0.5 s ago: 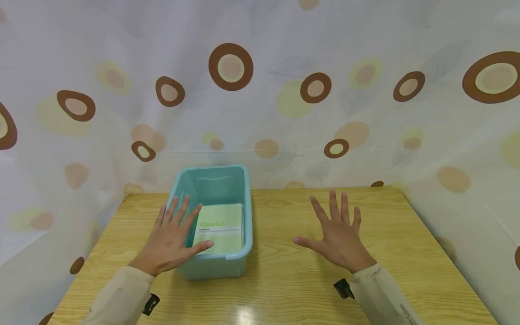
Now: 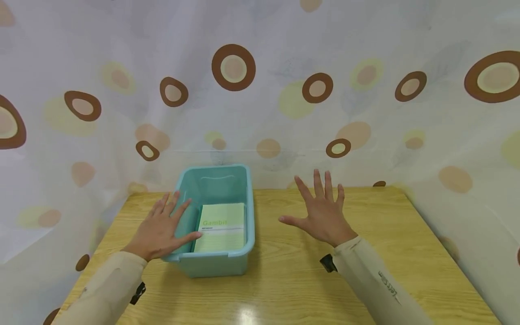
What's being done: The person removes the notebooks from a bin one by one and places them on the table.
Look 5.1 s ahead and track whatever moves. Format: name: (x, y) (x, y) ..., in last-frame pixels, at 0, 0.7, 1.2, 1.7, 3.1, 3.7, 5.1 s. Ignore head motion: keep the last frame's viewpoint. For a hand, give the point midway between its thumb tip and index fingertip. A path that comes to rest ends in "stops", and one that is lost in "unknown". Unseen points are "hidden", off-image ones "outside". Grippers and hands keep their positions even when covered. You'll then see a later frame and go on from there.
left hand: (203, 214) (195, 207) (192, 207) (191, 213) (181, 213) (181, 213) unknown
right hand: (294, 196) (251, 182) (226, 181) (214, 187) (213, 220) (212, 218) (203, 204)

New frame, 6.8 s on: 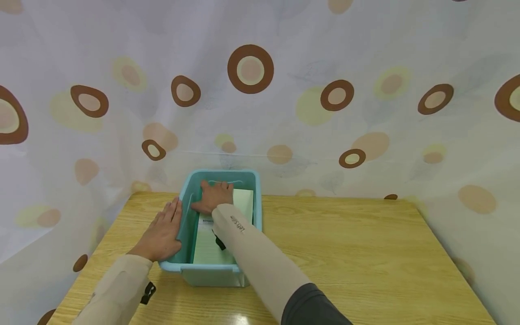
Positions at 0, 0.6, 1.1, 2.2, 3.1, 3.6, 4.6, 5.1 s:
light green notebook: (224, 227) (227, 190) (273, 166) (299, 220) (295, 230) stops
right hand: (206, 193) (211, 149) (260, 114) (282, 187) (275, 200) (275, 201) (280, 183) (237, 176)

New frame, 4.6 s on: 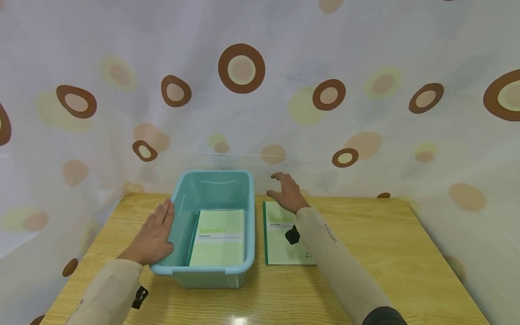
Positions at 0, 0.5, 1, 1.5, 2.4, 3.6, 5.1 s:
light green notebook: (218, 237) (218, 237) (218, 237) (218, 237) (214, 236) (215, 235) (213, 228)
right hand: (274, 182) (230, 177) (208, 193) (209, 204) (211, 223) (203, 209) (199, 193)

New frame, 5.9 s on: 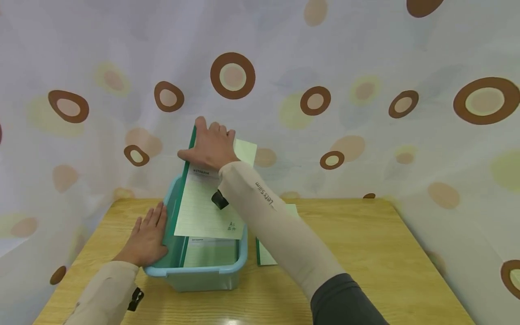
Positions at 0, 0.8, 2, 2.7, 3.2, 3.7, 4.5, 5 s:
light green notebook: (216, 187) (318, 198) (339, 232) stops
right hand: (200, 143) (300, 161) (313, 201) (310, 204) (309, 198) (274, 178) (199, 196) unknown

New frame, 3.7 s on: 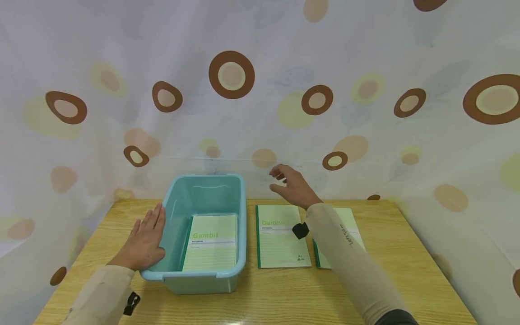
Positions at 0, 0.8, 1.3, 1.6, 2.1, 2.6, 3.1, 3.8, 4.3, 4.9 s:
right hand: (275, 180) (198, 198) unknown

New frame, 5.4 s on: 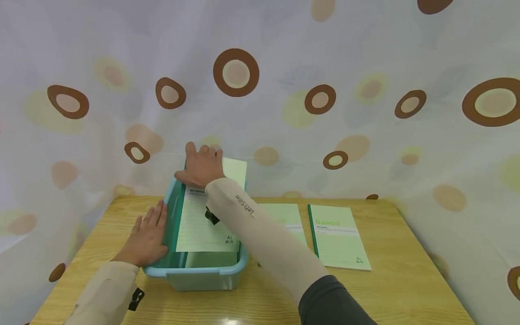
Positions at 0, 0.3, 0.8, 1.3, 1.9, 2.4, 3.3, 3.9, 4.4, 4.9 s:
light green notebook: (210, 204) (230, 185) (292, 224) (301, 269) (294, 286) (291, 286) stops
right hand: (196, 165) (213, 137) (270, 179) (276, 227) (267, 245) (266, 245) (265, 242) (239, 178) (193, 198) (205, 217)

